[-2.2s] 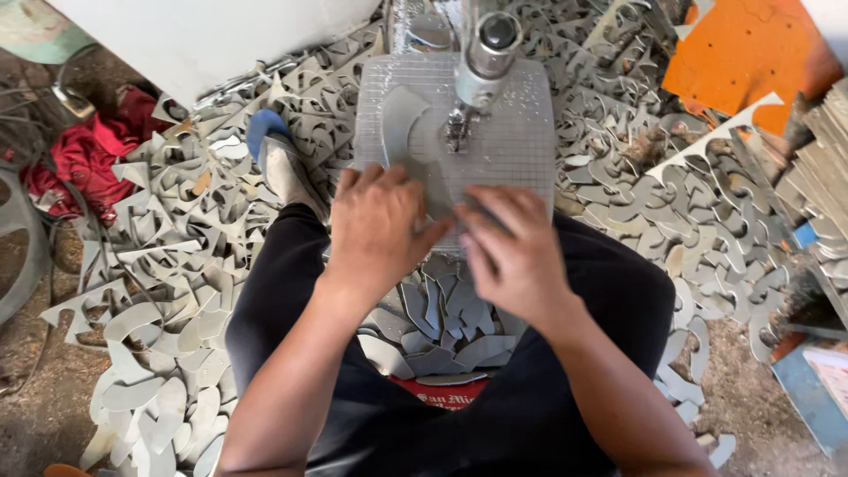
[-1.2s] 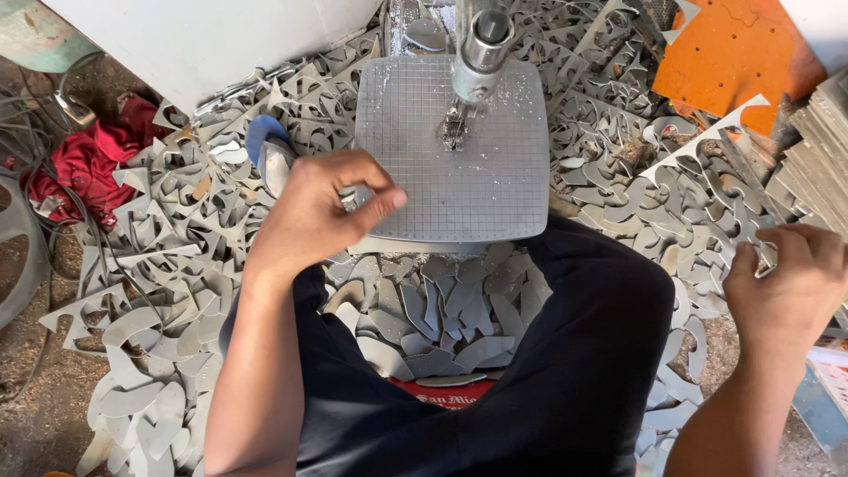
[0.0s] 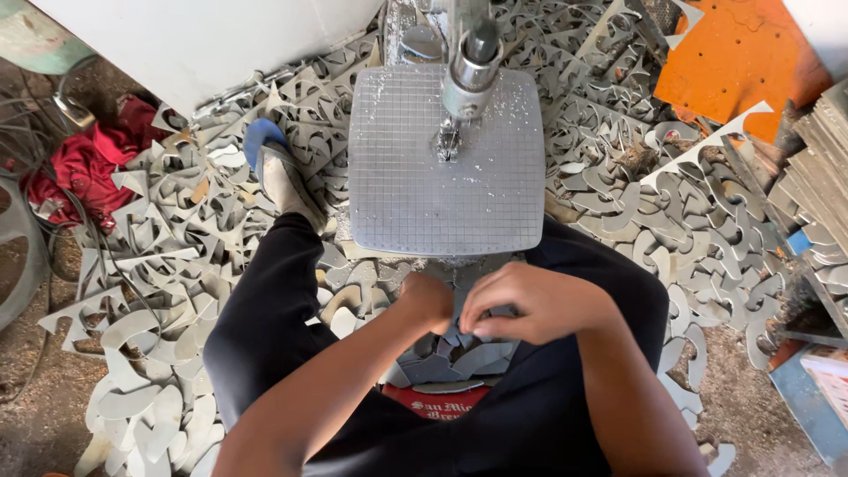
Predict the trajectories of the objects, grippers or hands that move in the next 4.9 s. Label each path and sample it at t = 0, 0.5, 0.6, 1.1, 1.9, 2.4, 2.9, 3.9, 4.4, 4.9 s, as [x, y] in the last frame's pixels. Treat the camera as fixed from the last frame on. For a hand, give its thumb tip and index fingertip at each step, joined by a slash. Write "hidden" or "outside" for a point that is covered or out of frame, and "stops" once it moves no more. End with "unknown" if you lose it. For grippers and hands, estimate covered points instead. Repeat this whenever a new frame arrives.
wavy grey sheet piece: hidden [468, 204] [465, 206] [484, 205] [451, 205] [446, 202] [444, 182] [438, 175] stops
left hand: [428, 337]/[427, 325] [424, 203]/[417, 190] [413, 207]/[410, 183] [432, 223]/[424, 209] [444, 218]/[448, 207] [418, 230]/[399, 184] [399, 209]/[391, 183] [406, 184]/[394, 135] stops
right hand: [483, 336]/[473, 333] [517, 204]/[525, 165] [509, 204]/[511, 167] [546, 214]/[554, 183] [465, 252]/[465, 226] [491, 214]/[491, 186] [484, 198]/[491, 171] [474, 203]/[480, 193] stops

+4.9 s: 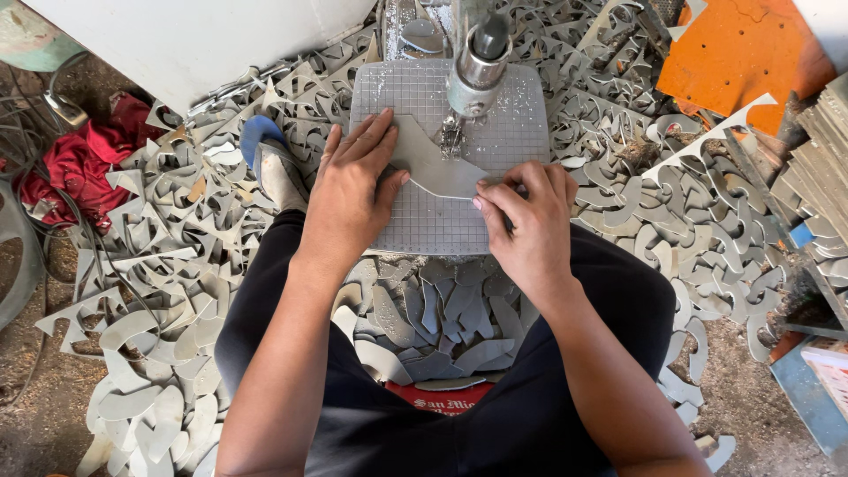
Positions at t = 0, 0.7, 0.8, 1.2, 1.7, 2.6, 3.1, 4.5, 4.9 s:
left hand: [405, 178]/[396, 130] [406, 179]/[392, 134] [406, 180]/[392, 134] [412, 184]/[391, 144] [417, 186]/[390, 151] [424, 186]/[391, 166] [408, 198]/[401, 179] [436, 208]/[421, 191] [436, 205]/[419, 188]
right hand: [476, 200]/[478, 193] [481, 192]/[482, 185] [483, 191]/[483, 183] [490, 185]/[487, 175] [461, 217]/[491, 178] [449, 225]/[482, 171] [459, 211]/[487, 162] [453, 213]/[477, 164] [454, 207]/[477, 160]

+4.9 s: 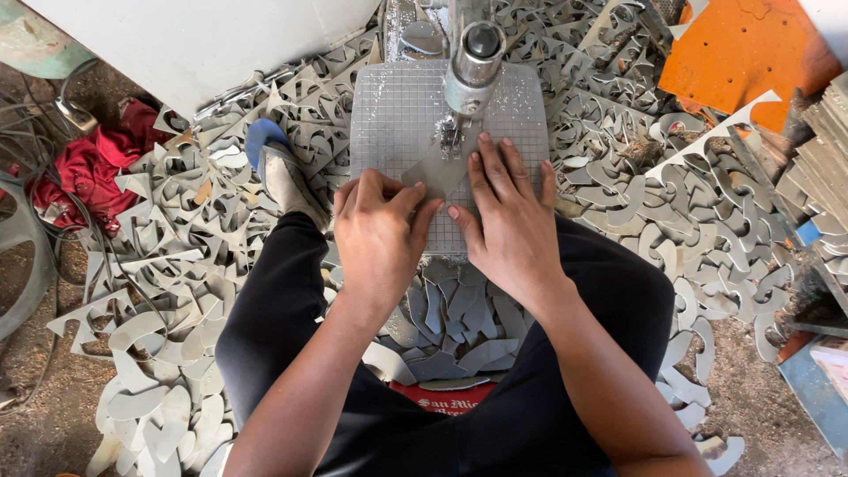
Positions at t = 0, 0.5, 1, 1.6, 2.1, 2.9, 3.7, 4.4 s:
wavy grey sheet piece: [444, 168] [445, 167] [446, 162] [443, 155] [443, 152] [443, 148] [442, 142] [442, 138]
left hand: [437, 204]/[420, 188] [438, 216]/[429, 191] [447, 214]/[438, 193] [452, 212]/[444, 191] [453, 207]/[444, 187] [442, 199]/[437, 183] [424, 152]/[428, 116] [424, 151]/[425, 113]
right hand: [455, 206]/[477, 160] [454, 218]/[472, 169] [462, 207]/[474, 163] [461, 220]/[466, 177] [463, 216]/[466, 174] [465, 207]/[468, 169] [475, 200]/[471, 159] [483, 194]/[474, 154]

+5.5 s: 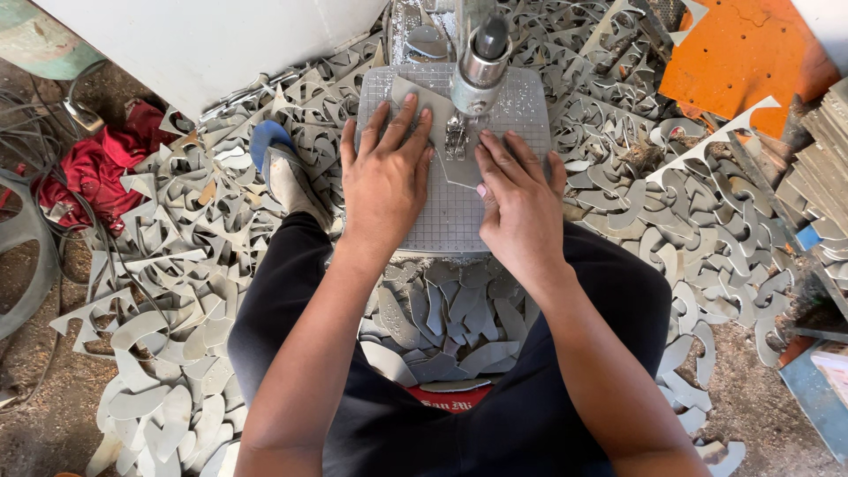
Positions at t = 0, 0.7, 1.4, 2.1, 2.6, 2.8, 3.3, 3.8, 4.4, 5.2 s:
wavy grey sheet piece: [444, 134] [444, 130] [443, 128] [443, 126] [441, 122] [442, 125] [442, 121] [440, 119] stops
right hand: [492, 190]/[480, 151] [497, 186]/[482, 149] [495, 181]/[483, 143] [494, 174]/[484, 141] [486, 189]/[489, 168] [464, 213]/[484, 176] [464, 211]/[484, 172] [465, 210]/[483, 172] [466, 203]/[484, 167] [469, 195]/[485, 156]

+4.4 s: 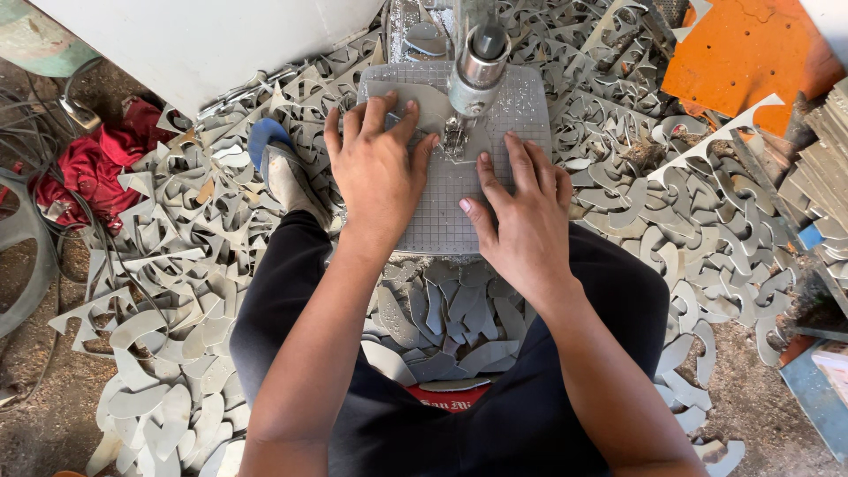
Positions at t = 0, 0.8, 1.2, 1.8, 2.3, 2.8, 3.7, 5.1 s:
wavy grey sheet piece: [439, 114] [437, 113] [436, 112] [437, 119] [414, 171] [476, 242] hidden hidden
left hand: [431, 139]/[412, 107] [432, 136]/[408, 109] [430, 135]/[406, 109] [416, 148]/[425, 115] [402, 183]/[397, 178] [458, 254]/[461, 237] [453, 331]/[455, 321] [431, 279]/[425, 269]
right hand: [466, 204]/[483, 166] [469, 195]/[485, 155] [468, 192]/[484, 154] [481, 168]/[493, 156] [629, 158]/[639, 158] [492, 252]/[491, 229] [646, 173]/[645, 151] [523, 200]/[514, 192]

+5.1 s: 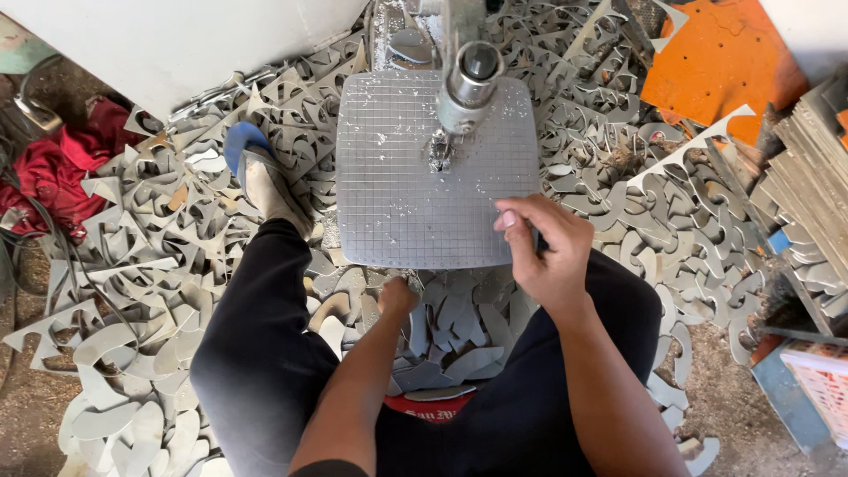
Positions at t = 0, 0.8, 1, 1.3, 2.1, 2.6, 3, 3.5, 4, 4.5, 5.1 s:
angled grey sheet piece: hidden [474, 230] [471, 225] [483, 266] [460, 211] [454, 203] [453, 200] stops
left hand: [417, 287]/[410, 277] [428, 216]/[403, 227] [419, 208]/[404, 221] [444, 220]/[448, 209] [437, 237]/[423, 206] [439, 224]/[426, 192] [439, 221]/[426, 187] [439, 219]/[426, 183] [438, 216]/[425, 180] [434, 213]/[425, 175] [446, 222]/[425, 172]
right hand: [510, 212]/[501, 204] [502, 240]/[498, 213] [506, 233]/[501, 207] [496, 269]/[480, 251] [482, 243]/[481, 205] [476, 235]/[476, 202] [473, 235]/[476, 200] [471, 234]/[476, 199] [468, 231]/[476, 197] [464, 229]/[479, 213] [468, 235]/[479, 209]

